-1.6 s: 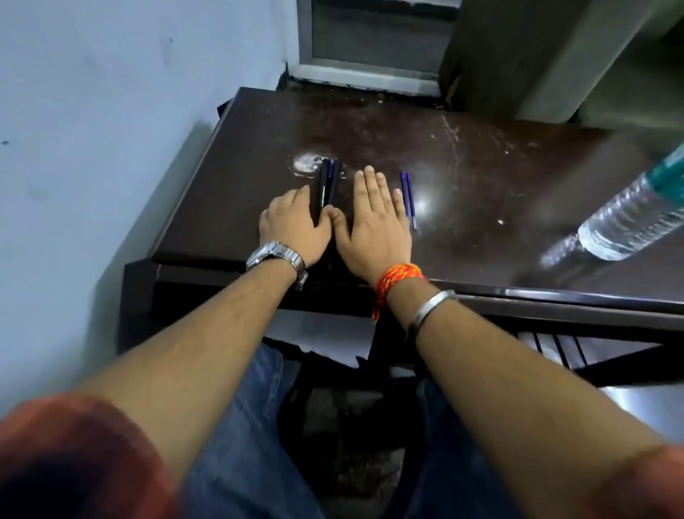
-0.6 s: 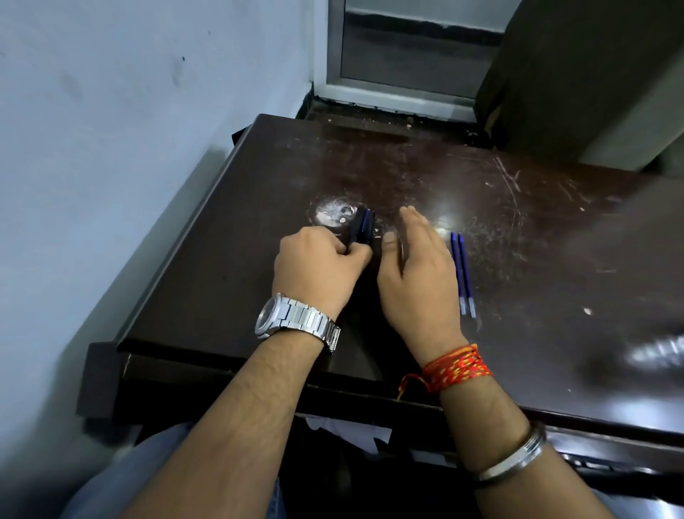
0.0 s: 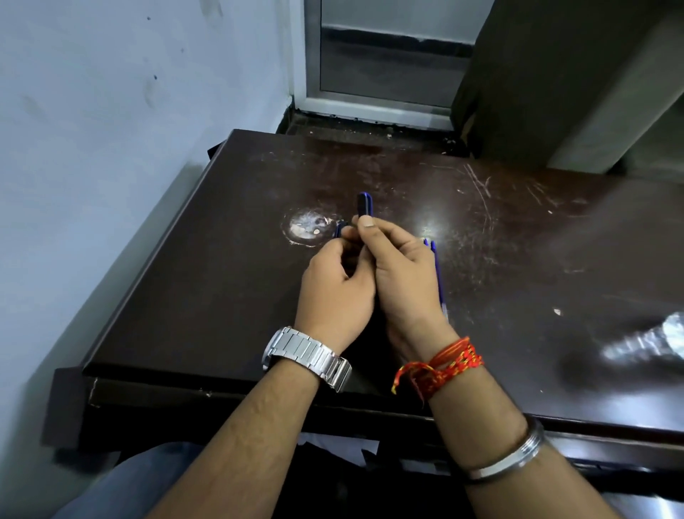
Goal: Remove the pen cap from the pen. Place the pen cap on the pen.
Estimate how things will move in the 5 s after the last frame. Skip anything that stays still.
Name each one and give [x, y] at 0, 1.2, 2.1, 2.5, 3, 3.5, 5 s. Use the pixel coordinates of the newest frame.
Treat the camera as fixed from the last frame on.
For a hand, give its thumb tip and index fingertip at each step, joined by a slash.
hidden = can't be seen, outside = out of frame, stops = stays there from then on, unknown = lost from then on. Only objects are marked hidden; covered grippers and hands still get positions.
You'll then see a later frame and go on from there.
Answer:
black pen barrel: [361, 248] [311, 255] [355, 254] [351, 254] [354, 255] [352, 256] [326, 254]
black pen cap with blue clip: [364, 207] [359, 259] hidden hidden hidden hidden [361, 277]
black pen grip with blue tip: hidden [314, 224] [362, 221] [359, 219] [361, 219] [362, 222] [375, 260]
left hand: [370, 243]/[373, 250] [324, 247]/[330, 262] [357, 257]/[358, 249] [356, 257]/[357, 252] [357, 259]/[360, 250] [356, 260]/[361, 252] [330, 251]/[332, 260]
right hand: [358, 221]/[346, 227] [345, 263]/[358, 287] [353, 222]/[341, 240] [355, 223]/[368, 218] [359, 222]/[366, 220] [356, 224]/[363, 223] [377, 261]/[377, 270]

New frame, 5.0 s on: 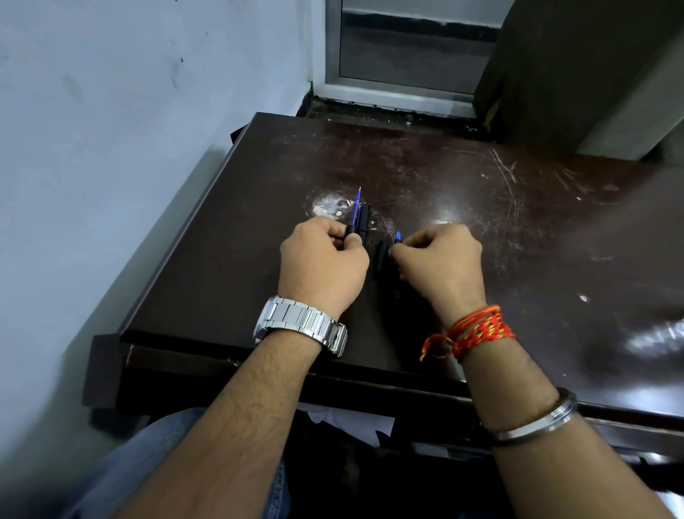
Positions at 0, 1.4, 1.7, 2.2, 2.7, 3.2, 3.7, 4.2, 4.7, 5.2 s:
black pen barrel: [351, 232] [342, 239] [337, 236] [329, 231] [369, 222] [379, 237] [411, 262] [412, 261] [379, 230] [369, 223]
black pen grip with blue tip: [398, 241] [395, 255] [395, 255] [395, 255] [395, 255] [395, 255] [395, 255] [395, 255] [395, 255] [403, 248]
blue ink refill: [356, 210] [370, 212] [343, 229] [344, 227] [346, 223] [347, 220] stops
blue ink refill: [464, 257] [464, 257] [464, 257] [464, 257] [464, 257] [475, 264] [469, 173] [446, 183] [389, 192] [382, 184]
left hand: [354, 230]/[357, 238] [358, 236]/[358, 247] [337, 247]/[330, 258] [345, 233]/[335, 250] [379, 230]/[390, 222] [395, 232]/[390, 223] [423, 264]/[423, 253] [427, 265]/[425, 253] [393, 226]/[391, 214] [383, 218]/[381, 210]
right hand: [399, 242]/[399, 252] [398, 195]/[388, 220] [398, 205]/[391, 222] [411, 218]/[402, 225] [461, 248]/[462, 253] [477, 257]/[478, 262] [452, 179]/[451, 177] [435, 189]/[433, 187] [415, 202]/[425, 229] [404, 249]/[408, 254]

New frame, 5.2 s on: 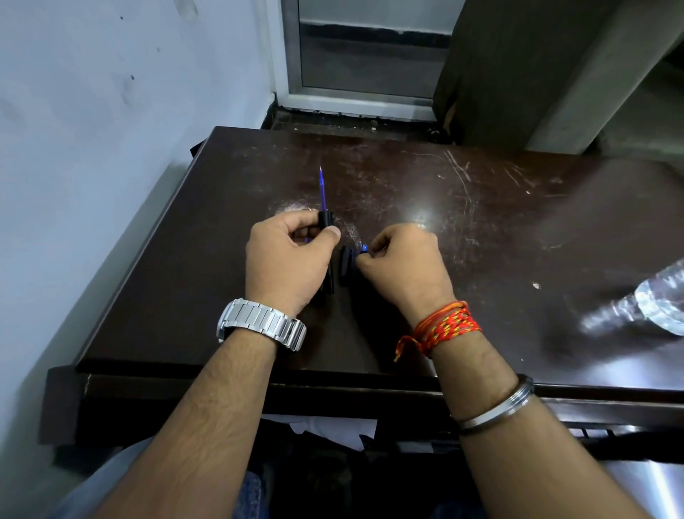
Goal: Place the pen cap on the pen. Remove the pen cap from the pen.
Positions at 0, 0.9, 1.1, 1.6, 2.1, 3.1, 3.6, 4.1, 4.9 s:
black pen barrel: [326, 230] [370, 256] [368, 254] [365, 250] [359, 244] [357, 242] [357, 241] [359, 241] [322, 229]
black pen grip with blue tip: [363, 251] [399, 187] [401, 184] [384, 196] [369, 209] [369, 206] [368, 207] [370, 206] [323, 197]
blue ink refill: [323, 193] [381, 230] [378, 226] [373, 230] hidden hidden hidden hidden hidden
left hand: [339, 224]/[337, 216] [379, 264]/[381, 255] [376, 263]/[378, 253] [374, 257]/[377, 247] [369, 248]/[365, 236] [367, 246]/[363, 241] [366, 247]/[362, 239] [369, 248]/[364, 238] [338, 228]/[330, 222]
right hand: [366, 252]/[370, 257] [394, 192]/[396, 184] [398, 189]/[399, 181] [382, 201]/[380, 195] [356, 216]/[386, 225] [349, 216]/[382, 214] [350, 219]/[360, 213] [352, 217]/[357, 219] [354, 243]/[364, 245]

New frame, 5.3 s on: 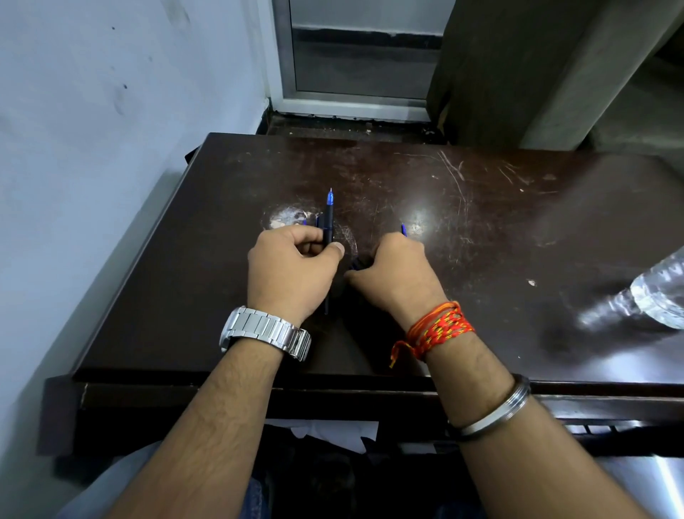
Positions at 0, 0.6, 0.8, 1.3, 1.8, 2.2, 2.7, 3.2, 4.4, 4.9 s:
black pen barrel: [328, 242] [357, 259] [352, 246] [337, 255] [402, 247] [430, 271] [425, 267] hidden hidden hidden
black pen cap with blue clip: [356, 264] [381, 198] [368, 210] [356, 218] [416, 187] [423, 229] [414, 227] hidden hidden [415, 227]
black pen grip with blue tip: [329, 210] [365, 230] hidden hidden hidden hidden hidden hidden hidden hidden
black pen barrel: hidden hidden hidden hidden hidden [320, 263] [321, 260] [353, 254] [315, 243] [333, 258]
black pen cap with blue clip: [318, 220] [318, 220] [318, 220] [318, 220] [318, 220] [318, 220] [323, 228] [357, 212] [386, 183] hidden
left hand: [342, 239]/[334, 240] [368, 261]/[364, 263] [360, 247]/[359, 240] [343, 255]/[343, 230] [348, 239]/[325, 227] [308, 256]/[303, 258] [329, 264]/[314, 281] [355, 266]/[346, 275] [339, 253]/[328, 269] [346, 258]/[337, 252]
right hand: [349, 269]/[371, 270] [379, 192]/[378, 197] [364, 205]/[368, 196] [340, 217]/[345, 204] [400, 212]/[397, 210] [414, 240]/[431, 244] [416, 221]/[428, 239] [349, 222]/[355, 237] [368, 189]/[372, 221] [359, 213]/[366, 235]

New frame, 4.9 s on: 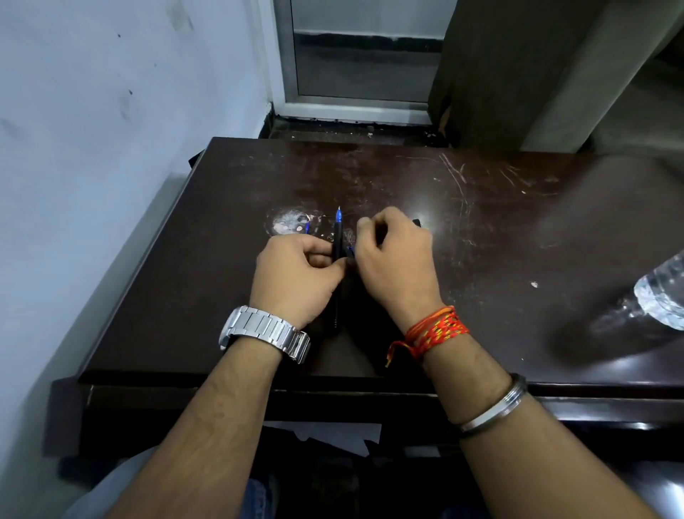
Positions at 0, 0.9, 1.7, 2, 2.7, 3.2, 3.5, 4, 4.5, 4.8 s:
black pen barrel: [337, 260] [348, 250] [347, 250] [346, 247] [354, 255] [306, 256] [314, 258] [333, 254] hidden hidden
black pen grip with blue tip: [338, 228] [354, 218] [351, 220] [351, 218] [372, 211] [382, 220] [372, 239] hidden hidden hidden
blue ink refill: hidden hidden hidden hidden [363, 238] [310, 227] [316, 232] [338, 224] [366, 231] [342, 235]
left hand: [349, 260]/[340, 255] [352, 258]/[354, 251] [352, 257]/[354, 246] [351, 255]/[352, 246] [358, 265]/[367, 247] [319, 252]/[318, 243] [324, 257]/[325, 247] [337, 260]/[347, 250] [314, 240]/[322, 252] [340, 256]/[334, 273]
right hand: [362, 215]/[369, 237] [345, 215]/[358, 208] [345, 213]/[336, 220] [352, 222]/[350, 203] [369, 210]/[375, 199] [377, 223]/[376, 214] [379, 243]/[378, 250] [336, 232]/[339, 252] [375, 203]/[370, 226] [350, 221]/[346, 247]

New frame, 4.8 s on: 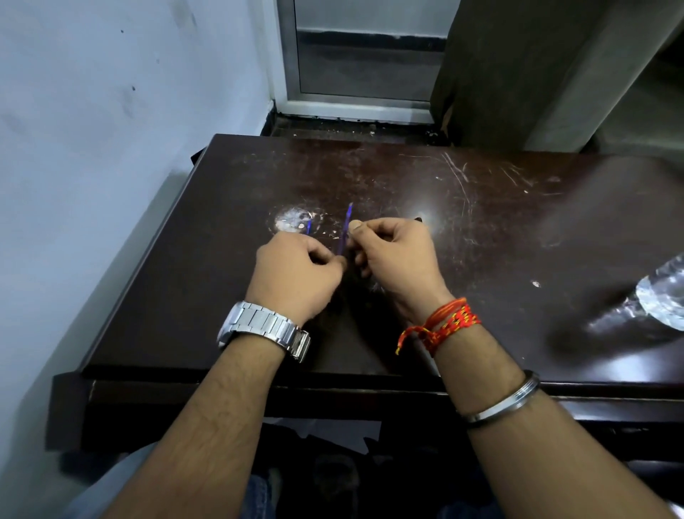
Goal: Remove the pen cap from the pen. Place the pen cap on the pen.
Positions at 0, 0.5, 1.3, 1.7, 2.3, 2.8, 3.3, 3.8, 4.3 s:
black pen barrel: hidden hidden hidden hidden [343, 253] [356, 260] [350, 256] [327, 239] [349, 258]
black pen grip with blue tip: hidden hidden [397, 247] [397, 247] [397, 247] [398, 247] [398, 246] [398, 246] [396, 177]
blue ink refill: [345, 232] [312, 242] [311, 233] stops
blue ink refill: hidden hidden [412, 237] [412, 242] [423, 204] [385, 192] [369, 199] [326, 182] [361, 231]
left hand: [342, 253]/[335, 270] [317, 255]/[307, 267] [328, 236]/[326, 258] [328, 237]/[326, 255] [357, 255]/[365, 241] [383, 271]/[377, 242] [376, 262]/[369, 240] [354, 238]/[345, 212] [372, 255]/[371, 243]
right hand: [352, 219]/[348, 245] [373, 218]/[368, 229] [413, 249]/[413, 249] [411, 256]/[421, 253] [418, 214]/[423, 235] [381, 194]/[381, 205] [354, 221]/[365, 245] [390, 247]/[401, 247] [390, 190]/[385, 186]

